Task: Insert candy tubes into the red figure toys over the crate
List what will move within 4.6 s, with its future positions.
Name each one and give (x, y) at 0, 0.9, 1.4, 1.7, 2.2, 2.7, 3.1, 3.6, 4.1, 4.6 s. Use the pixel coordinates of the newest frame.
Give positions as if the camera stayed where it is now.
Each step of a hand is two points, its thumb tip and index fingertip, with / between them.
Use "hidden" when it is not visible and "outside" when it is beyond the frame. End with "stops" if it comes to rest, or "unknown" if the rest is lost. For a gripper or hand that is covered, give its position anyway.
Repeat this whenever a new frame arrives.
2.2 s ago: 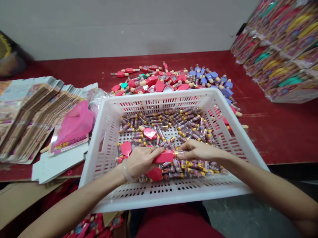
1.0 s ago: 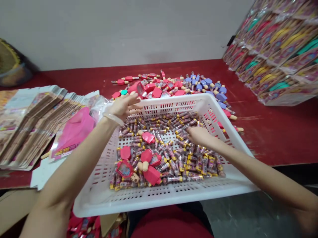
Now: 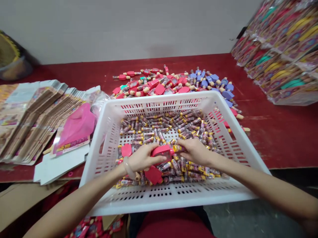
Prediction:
red figure toy: (161, 151) (168, 164) (167, 162) (156, 137) hidden hidden hidden hidden hidden hidden
red figure toy: (148, 156) (148, 156) (148, 156) (148, 156) (149, 157) (167, 149) (170, 159) (173, 160) (164, 152) (164, 153)
candy tube with yellow cap: (178, 148) (181, 164) (179, 162) (171, 132) hidden hidden hidden hidden hidden hidden
candy tube with yellow cap: hidden hidden hidden hidden (190, 129) (180, 145) (180, 146) (180, 149) stops
left hand: (168, 158)/(162, 155) (166, 168)/(170, 160) (160, 160)/(169, 156) (156, 138)/(153, 140) (163, 147)/(161, 141) (166, 147)/(169, 143) (172, 153)/(169, 161) (176, 167)/(172, 158) (166, 159)/(167, 154) (168, 160)/(167, 156)
right hand: (177, 152)/(178, 149) (178, 174)/(183, 173) (175, 171)/(180, 170) (189, 135)/(192, 130) (188, 131)/(189, 127) (180, 148)/(177, 145) (181, 151)/(181, 154) (182, 163)/(182, 163) (178, 151)/(180, 154) (179, 148)/(180, 151)

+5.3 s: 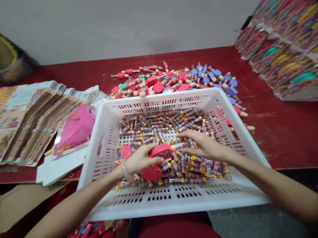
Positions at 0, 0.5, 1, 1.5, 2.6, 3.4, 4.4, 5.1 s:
red figure toy: (160, 151) (162, 157) (162, 158) (162, 158) (164, 157) hidden hidden hidden
red figure toy: (151, 174) (151, 174) (151, 174) (151, 174) (151, 174) (151, 178) (166, 163) (168, 173)
candy tube with yellow cap: (178, 145) (176, 154) (179, 155) (178, 154) (178, 154) hidden hidden hidden
candy tube with yellow cap: hidden hidden hidden hidden hidden (174, 149) (180, 162) hidden
left hand: (165, 161)/(165, 155) (166, 164)/(165, 157) (160, 162)/(165, 153) (159, 163)/(163, 155) (162, 165)/(164, 157) (156, 162)/(153, 151) (164, 169)/(166, 156) (170, 180)/(169, 164)
right hand: (181, 151)/(178, 145) (176, 157)/(174, 152) (175, 161)/(175, 160) (174, 160)/(176, 162) (174, 162)/(176, 164) (172, 156)/(175, 154) (179, 164)/(178, 160) (182, 166)/(181, 167)

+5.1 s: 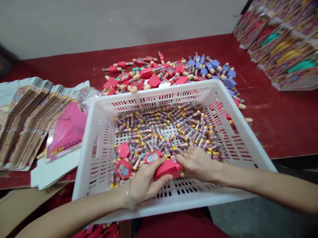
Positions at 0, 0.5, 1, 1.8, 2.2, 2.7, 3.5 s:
red figure toy: (167, 170) (168, 181) (168, 167) (164, 159) (132, 97) hidden hidden
red figure toy: (123, 150) (123, 150) (123, 150) (123, 150) (123, 150) (138, 153) (166, 158)
candy tube with yellow cap: hidden hidden (180, 163) (176, 154) (148, 83) hidden hidden
candy tube with yellow cap: hidden hidden hidden hidden hidden (170, 142) (178, 155)
left hand: (170, 177)/(168, 161) (174, 181)/(171, 181) (169, 174)/(167, 161) (163, 171)/(162, 162) (133, 117)/(134, 106) (136, 149)/(130, 145) (170, 170)/(165, 160)
right hand: (181, 162)/(180, 163) (184, 170)/(181, 172) (183, 162)/(181, 160) (176, 160)/(176, 158) (173, 136)/(176, 137) (165, 147)/(172, 146) (178, 154)/(177, 153)

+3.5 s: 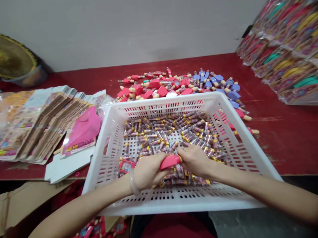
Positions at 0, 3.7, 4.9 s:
red figure toy: (127, 167) (169, 178) (174, 173)
left hand: (173, 170)/(169, 161) (174, 177)/(168, 178) (174, 180)/(173, 168)

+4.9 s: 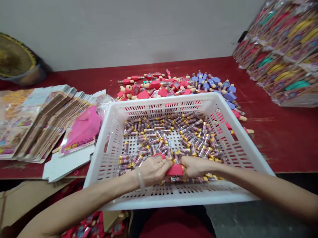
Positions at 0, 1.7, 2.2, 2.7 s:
red figure toy: (159, 157) hidden hidden (171, 165)
left hand: (173, 176)/(172, 166) (172, 153)/(169, 158) unknown

